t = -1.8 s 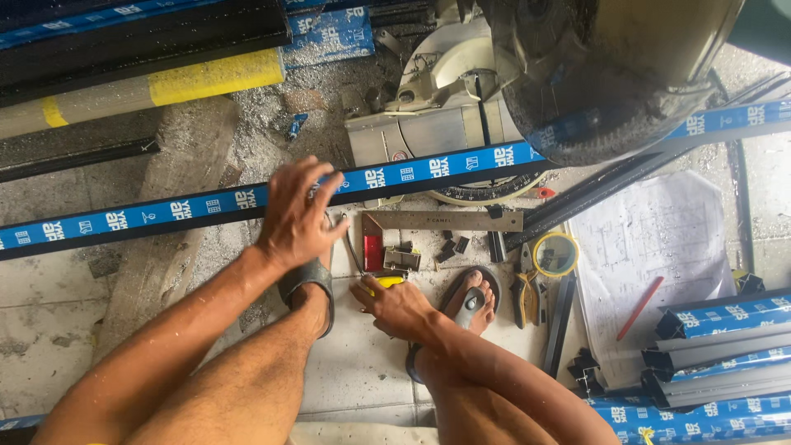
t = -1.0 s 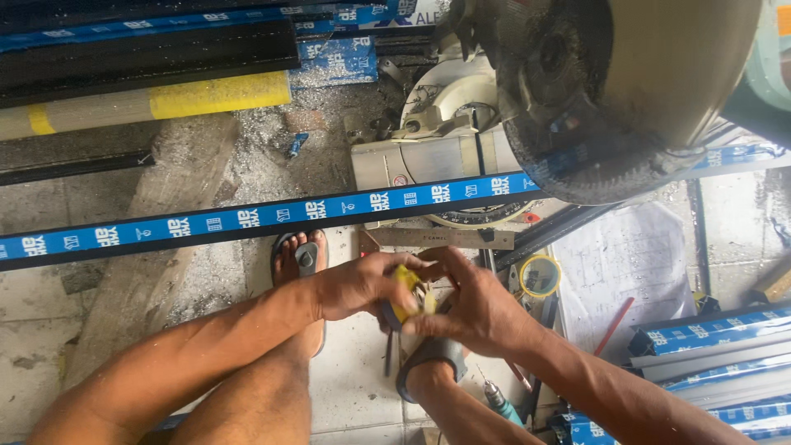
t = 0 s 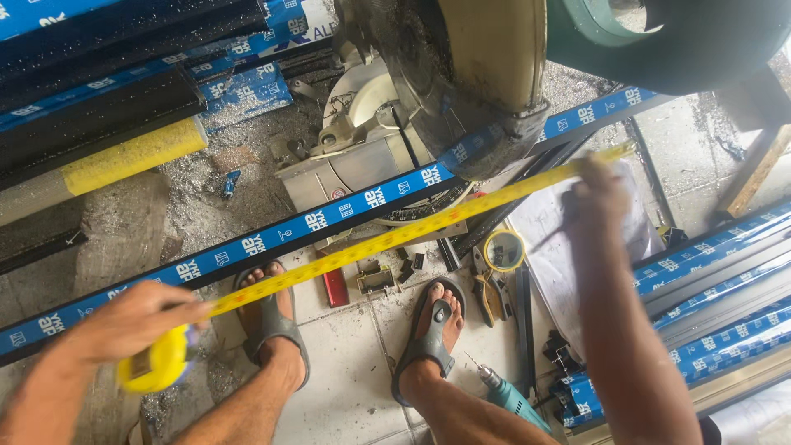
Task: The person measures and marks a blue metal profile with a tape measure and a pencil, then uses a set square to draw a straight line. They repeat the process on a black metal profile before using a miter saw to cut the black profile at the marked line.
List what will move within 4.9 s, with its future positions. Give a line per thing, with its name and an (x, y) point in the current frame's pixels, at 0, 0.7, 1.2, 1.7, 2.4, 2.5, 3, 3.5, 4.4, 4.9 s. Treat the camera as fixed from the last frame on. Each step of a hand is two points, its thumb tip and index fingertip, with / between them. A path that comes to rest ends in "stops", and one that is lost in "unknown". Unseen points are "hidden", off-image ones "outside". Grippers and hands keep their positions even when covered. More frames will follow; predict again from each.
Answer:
yellow tape measure: (156, 358) (148, 324) (171, 319) (170, 320) (175, 315) (177, 313) (182, 313) (178, 312) stops
red pencil: (549, 236) (555, 196) (562, 202) (555, 254) (415, 225) (397, 214) hidden hidden (369, 237) (348, 192)
left hand: (211, 311)/(208, 336) (198, 262)/(183, 286) (210, 260)/(193, 291) (207, 268)/(191, 298) (206, 267)/(199, 287) (206, 267)/(202, 285) (200, 268)/(199, 284) (202, 266)/(200, 281) stops
right hand: (580, 213)/(568, 182) (571, 120)/(570, 131) (556, 138)/(553, 148) (536, 177)/(521, 194) (317, 227)/(323, 188) (297, 228)/(314, 181) (308, 220)/(326, 184) (307, 215)/(317, 191) (335, 212)/(310, 223) (302, 212)/(299, 219)

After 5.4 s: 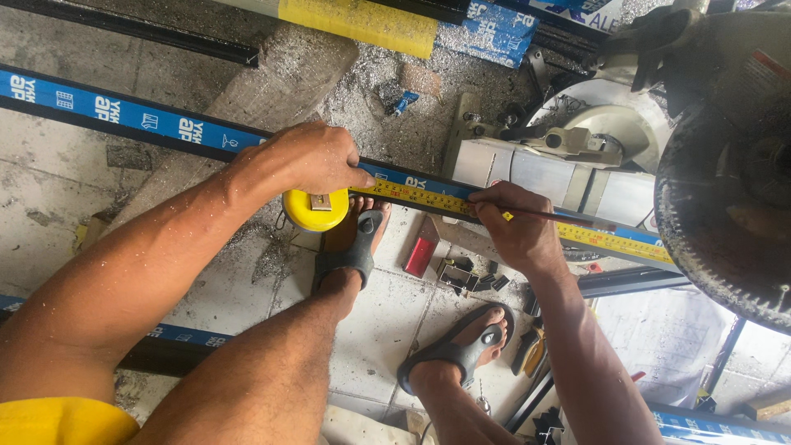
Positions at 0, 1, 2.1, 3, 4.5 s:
red pencil: (541, 214) (536, 212) (537, 214) (515, 223) (547, 266)
right hand: (484, 207)/(468, 200) (480, 207)/(467, 198) (480, 204)/(468, 195) (483, 192)/(497, 165) (544, 226)/(537, 228)

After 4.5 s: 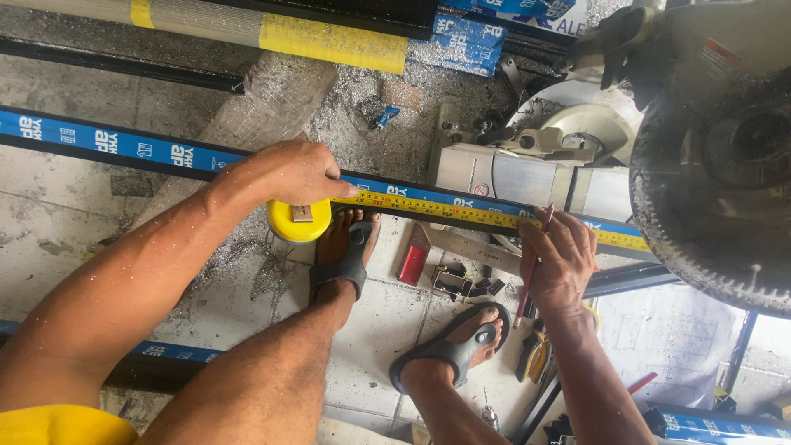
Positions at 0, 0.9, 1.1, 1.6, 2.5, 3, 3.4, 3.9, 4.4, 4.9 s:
red pencil: (533, 266) (521, 260) (520, 258) (521, 260) (495, 225) (497, 217) (492, 214) (492, 214) (489, 207) (465, 208)
left hand: (350, 191)/(329, 201) (349, 179)/(323, 190) (347, 178)/(322, 189) (349, 176)/(323, 185) (349, 175)/(323, 181) stops
right hand: (526, 226)/(520, 228) (514, 225)/(509, 226) (513, 225)/(507, 227) (511, 225)/(507, 227) (443, 206)/(431, 201) (441, 206)/(432, 199) (441, 204)/(430, 196) (442, 202)/(431, 194) (449, 183)/(439, 173) (423, 194)/(458, 174)

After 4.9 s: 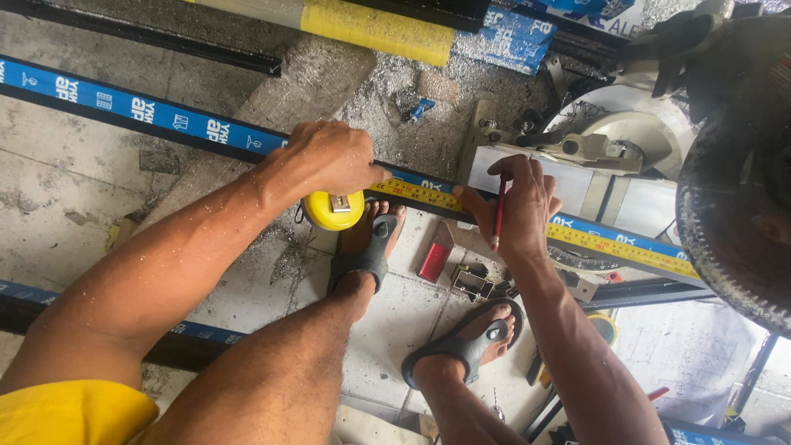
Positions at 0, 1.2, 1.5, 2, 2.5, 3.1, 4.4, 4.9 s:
yellow tape measure: (334, 206) (334, 205) (335, 206) (333, 204) (330, 245) (382, 291) (417, 303) (417, 303)
red pencil: (499, 210) (561, 261) (562, 260) (560, 260) (600, 392) hidden (546, 320) (532, 301)
steel set square with red handle: (478, 245) (478, 245) (478, 245) (478, 245) (478, 245) (498, 252) (537, 247) (521, 242)
left hand: (383, 167)/(358, 167) (384, 166)/(357, 171) (384, 165)/(357, 170) (386, 163)/(355, 175) (410, 238)/(373, 246) (454, 274)/(435, 281) (462, 225)/(458, 164) (485, 225)/(518, 179)
right hand: (457, 192)/(494, 174) (516, 218)/(508, 211) (517, 218)/(509, 210) (517, 219)/(509, 209) (582, 313)/(558, 296) (499, 272)/(496, 255) (522, 277)/(538, 278) (510, 262)/(525, 260)

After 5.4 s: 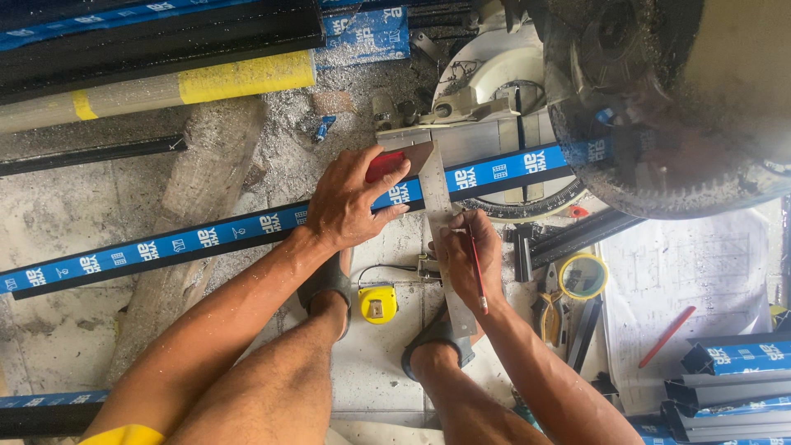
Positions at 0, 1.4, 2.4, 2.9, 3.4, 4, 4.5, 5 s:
red pencil: (476, 263) (516, 200) (514, 199) (515, 198) (518, 198) (522, 198) (519, 194) (520, 189)
right hand: (445, 232)/(449, 228) (464, 180)/(454, 173) (464, 181)/(452, 173) (465, 182)/(454, 174) (466, 185)/(452, 178) (464, 187)/(456, 182) (464, 190)/(457, 186) (464, 193)/(454, 188)

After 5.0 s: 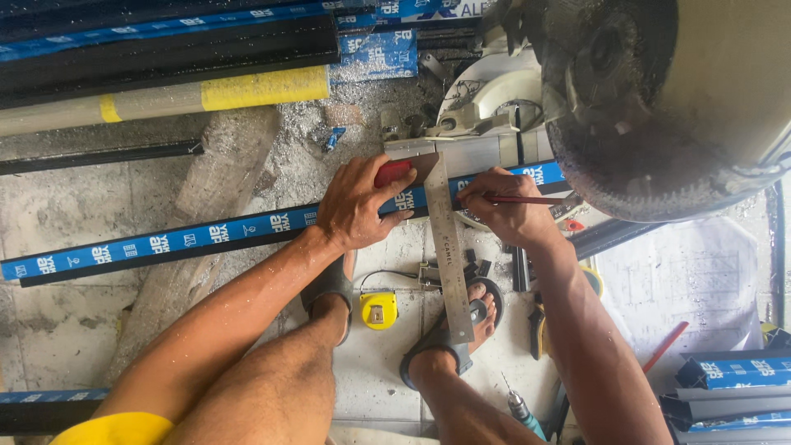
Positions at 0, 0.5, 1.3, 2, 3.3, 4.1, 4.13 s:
red pencil: (519, 200) (522, 203) (510, 209) (475, 288) (466, 286) (485, 214) (484, 214)
steel set square with red handle: (445, 231) (444, 230) (442, 233) (422, 230) stops
left hand: (406, 213)/(415, 174) (407, 211)/(414, 176) (407, 211)/(414, 173) (385, 216)/(395, 177) stops
right hand: (466, 203)/(458, 198) (467, 195)/(458, 190) (464, 204)/(458, 198) (429, 259)/(432, 249) (427, 250)/(429, 247) (440, 198)/(432, 189) (439, 198)/(432, 189)

